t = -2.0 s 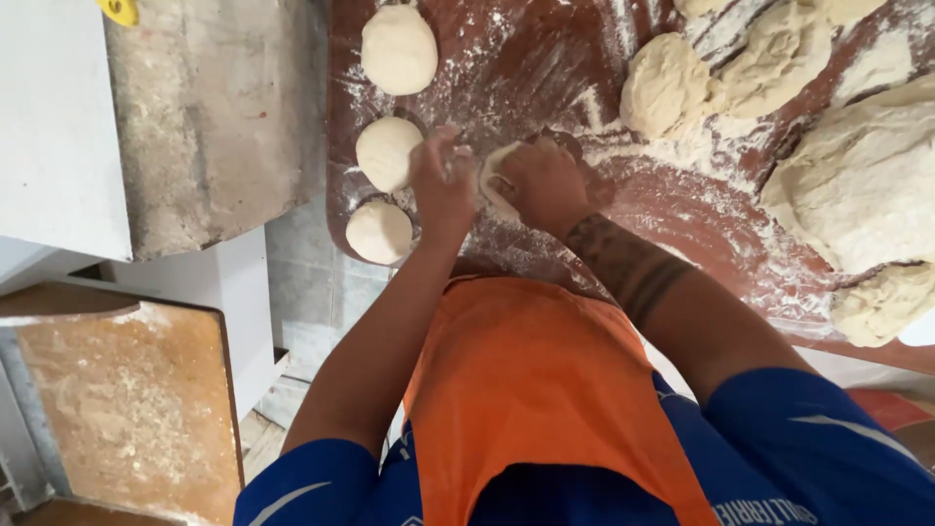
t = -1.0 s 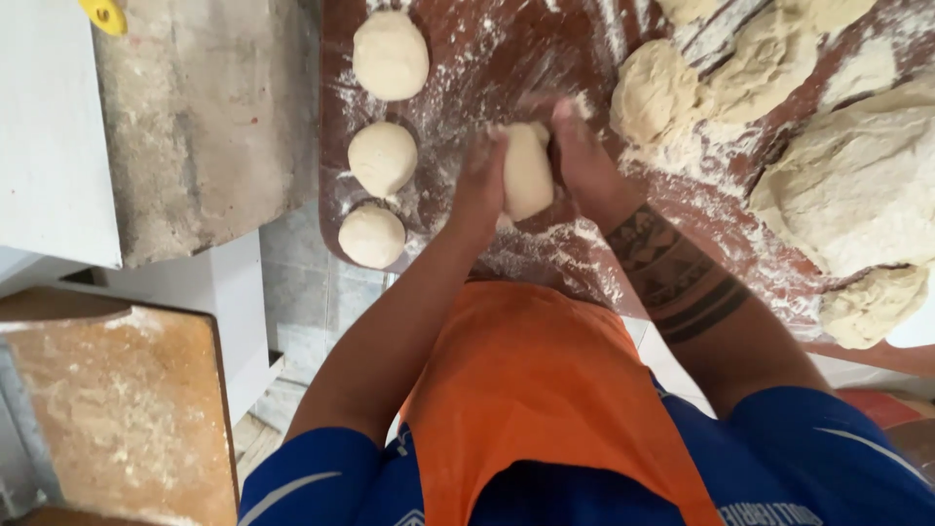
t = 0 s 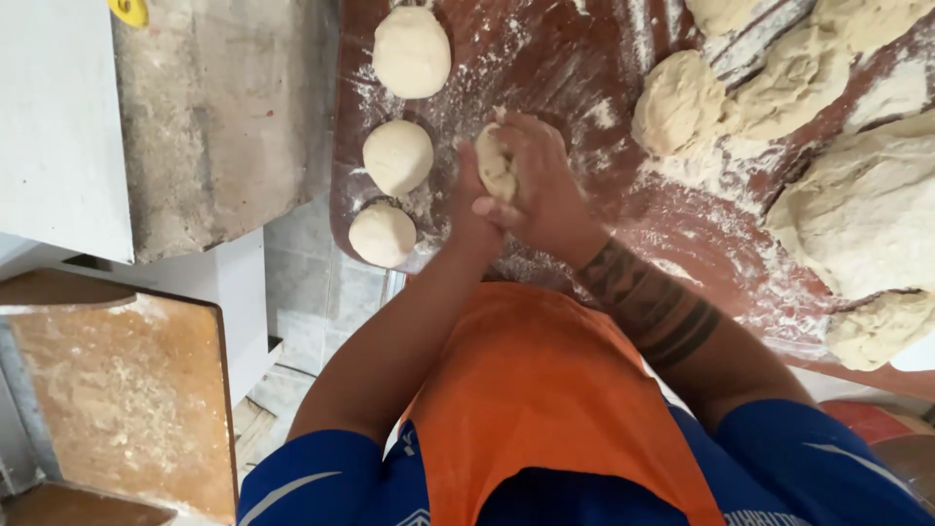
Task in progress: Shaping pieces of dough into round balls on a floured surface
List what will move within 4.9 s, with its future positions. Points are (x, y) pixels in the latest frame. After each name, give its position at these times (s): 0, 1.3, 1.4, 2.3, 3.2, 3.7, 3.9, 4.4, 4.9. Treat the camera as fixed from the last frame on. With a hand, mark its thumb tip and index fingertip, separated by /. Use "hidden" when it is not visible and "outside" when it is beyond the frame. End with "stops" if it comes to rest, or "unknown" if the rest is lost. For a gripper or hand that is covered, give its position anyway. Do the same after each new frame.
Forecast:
smooth dough ball: (498, 164) (524, 214) (507, 197) (519, 208) (508, 212) (488, 205) (504, 201) (509, 219) (533, 118)
left hand: (467, 133)/(506, 135) (479, 158)/(512, 147) (483, 154)/(513, 143) (484, 159)/(518, 144) (462, 167)/(503, 148) (471, 175)/(466, 185) (524, 185)/(505, 147) (528, 227)/(499, 194) (491, 136)/(479, 109)
right hand: (477, 198)/(501, 142) (525, 190)/(536, 188) (519, 189)/(519, 177) (527, 193)/(536, 200) (509, 195)/(532, 190) (559, 176)/(557, 169) (629, 183)/(620, 190) (583, 222)/(584, 218) (517, 115)/(539, 80)

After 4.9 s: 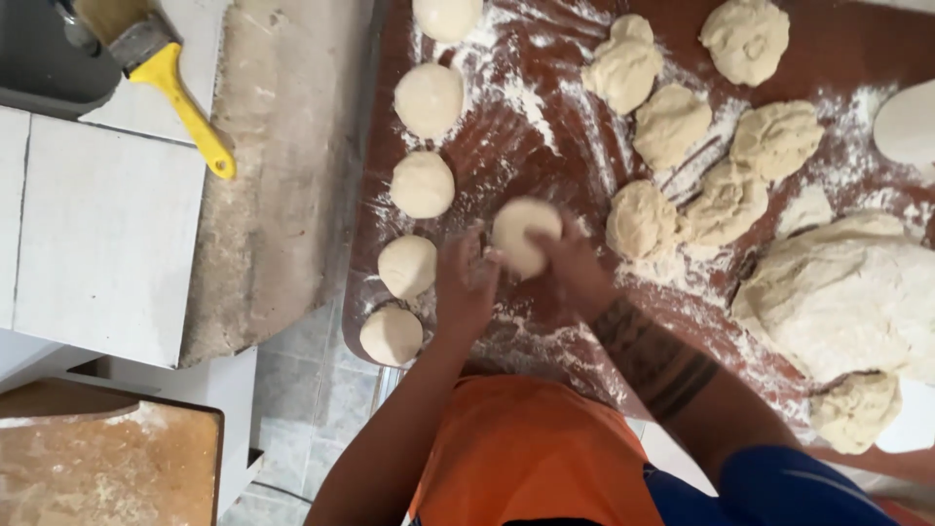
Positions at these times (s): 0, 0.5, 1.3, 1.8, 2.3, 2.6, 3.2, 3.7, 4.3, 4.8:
smooth dough ball: (524, 235) (530, 13) (530, 13) (530, 13) hidden hidden hidden hidden hidden hidden
lumpy dough piece: (624, 66) (624, 66) (545, 245) (564, 334) (525, 341) (549, 348) (549, 360) (589, 377) (595, 367) (577, 308)
left hand: (495, 253)/(483, 231) (458, 303)/(456, 286) (490, 322)/(485, 316) (487, 350)/(475, 327) (493, 314)/(490, 293) (530, 313)/(525, 300) (531, 332)/(521, 317) (565, 334)/(546, 314) (566, 328)/(556, 318) (486, 324)/(497, 326)
right hand: (515, 236)/(529, 209) (539, 65)/(551, 55) (537, 257)/(526, 243) (544, 368)/(547, 351) (537, 322)/(521, 288) (581, 326)/(546, 298) (580, 343)/(564, 307) (617, 342)/(578, 341) (619, 335)/(606, 334) (531, 323)/(544, 304)

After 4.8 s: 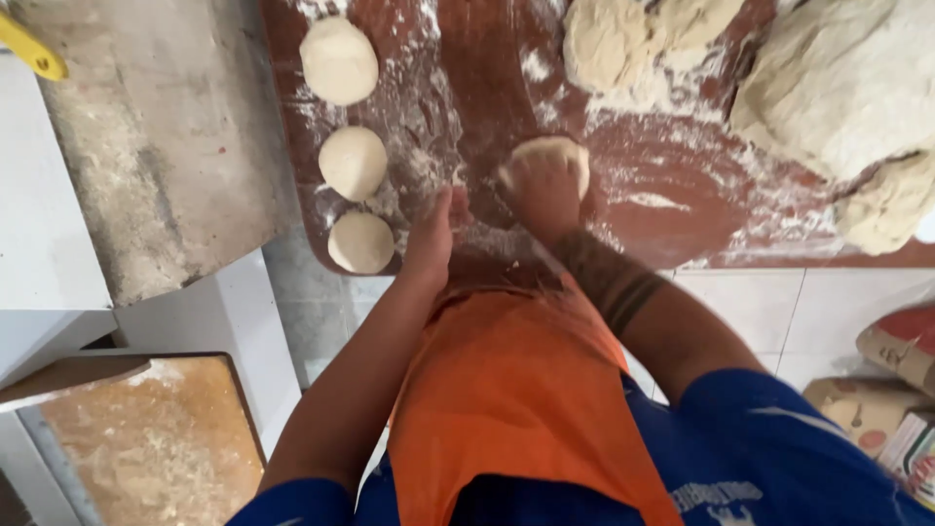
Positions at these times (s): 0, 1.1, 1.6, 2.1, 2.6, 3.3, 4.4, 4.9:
lumpy dough piece: (551, 167) (497, 203) (738, 199) (651, 156) (517, 186) (483, 203) (461, 201) (451, 171)
left hand: (443, 200)/(462, 204) (464, 148)/(486, 170) (454, 188)/(443, 179) (471, 191)/(476, 189) (500, 161)/(483, 157) (444, 147)/(465, 183) (430, 178)/(429, 171) (425, 158)/(423, 171)
right hand: (507, 198)/(516, 173) (555, 166)/(531, 161) (735, 177)/(731, 175) (618, 134)/(639, 146) (524, 135)/(520, 132) (519, 153)/(490, 165) (454, 197)/(461, 192) (447, 166)/(463, 157)

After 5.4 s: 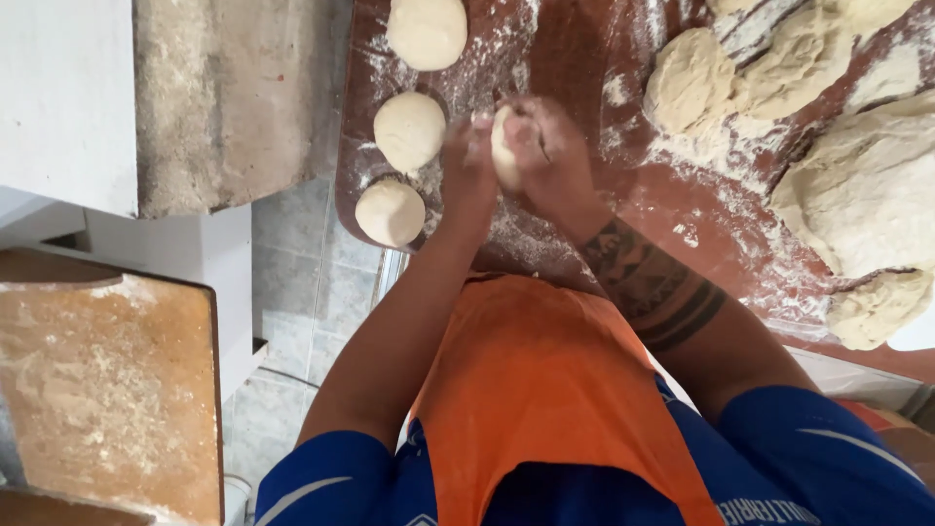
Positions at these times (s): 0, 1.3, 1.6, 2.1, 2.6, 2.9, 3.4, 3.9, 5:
lumpy dough piece: (510, 146) (507, 206) (510, 188) (501, 189) (499, 183) (505, 197) (499, 141) (528, 112) outside
left hand: (479, 120)/(491, 132) (461, 151)/(473, 147) (463, 154)/(494, 132) (453, 153)/(484, 139) (460, 163)/(490, 155) (460, 181)/(486, 171) (479, 118)/(479, 118) (528, 109)/(517, 63) (381, 252)/(369, 226)
right hand: (506, 131)/(499, 124) (498, 165)/(521, 180) (490, 163)/(514, 175) (501, 184)/(515, 188) (479, 204)/(496, 190) (495, 181)/(516, 189) (603, 142)/(602, 108) (626, 182)/(615, 179) outside

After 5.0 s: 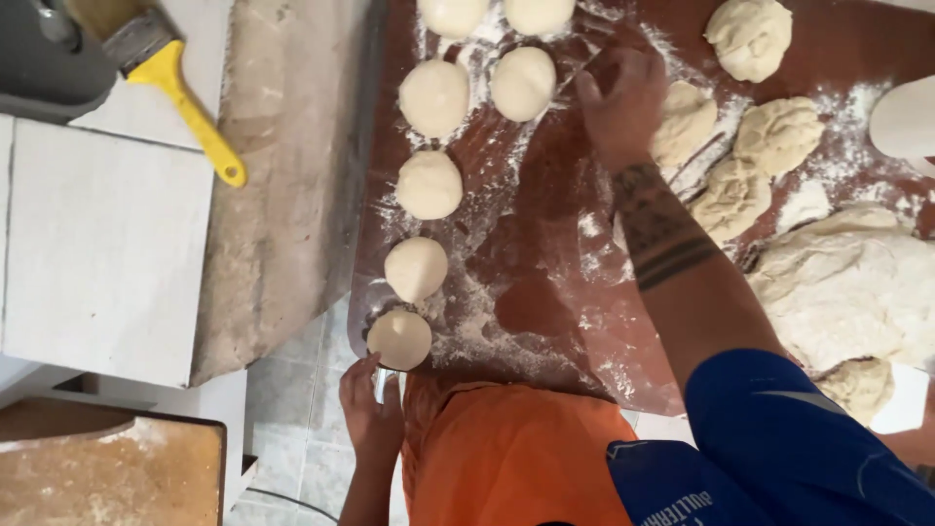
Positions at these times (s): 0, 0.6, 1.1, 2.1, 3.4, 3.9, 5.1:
rough dough piece: (684, 123) (526, 253) (473, 304) (555, 342) (508, 328) (540, 325) (517, 316)
left hand: (390, 382)/(379, 359) (451, 348)/(443, 325) (443, 376)/(432, 361) (575, 344)/(558, 319) (499, 330)/(487, 307) (508, 321)/(497, 319) (505, 300)/(509, 298)
right hand: (583, 77)/(618, 54) (522, 278)/(525, 266) (494, 347)/(497, 347) (608, 339)/(579, 319) (527, 298)/(512, 305) (544, 336)/(557, 324) (558, 332)/(560, 309)

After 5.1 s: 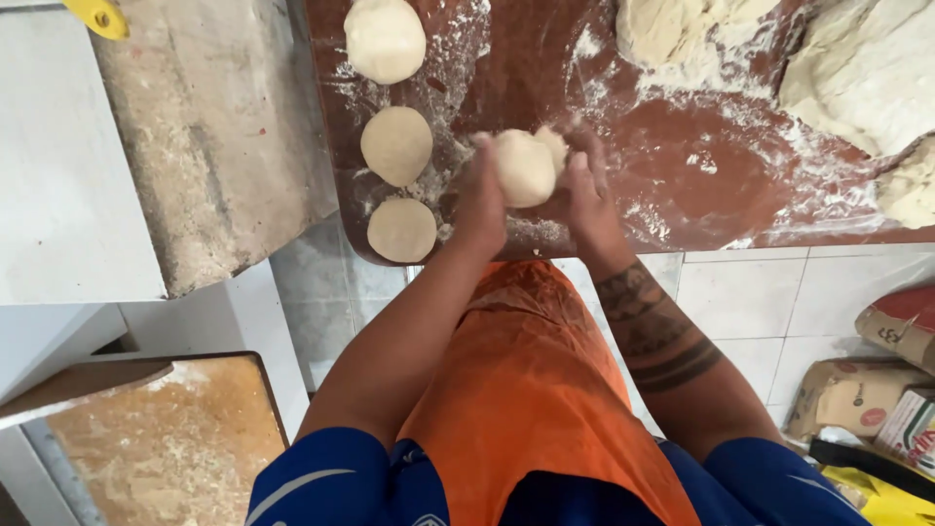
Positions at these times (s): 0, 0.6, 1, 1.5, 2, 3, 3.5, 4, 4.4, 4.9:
rough dough piece: (524, 167) (545, 149) (569, 160) (736, 39) (618, 146) (607, 154) (619, 173) (595, 143) (604, 148) (586, 153)
left hand: (501, 135)/(509, 143) (534, 115)/(522, 114) (545, 117)/(515, 109) (529, 159)/(518, 153) (607, 101)/(584, 108) (542, 113)/(544, 102) (562, 132)/(590, 93) (564, 114)/(595, 123) (564, 120)/(581, 106) (535, 113)/(587, 95)
right hand: (570, 153)/(569, 128) (625, 99)/(610, 97) (581, 167)/(580, 154) (706, 62)/(705, 69) (657, 85)/(612, 102) (616, 133)/(599, 120) (593, 153)/(608, 146) (587, 137)/(603, 135) (585, 157)/(606, 118) (587, 152)/(597, 111)

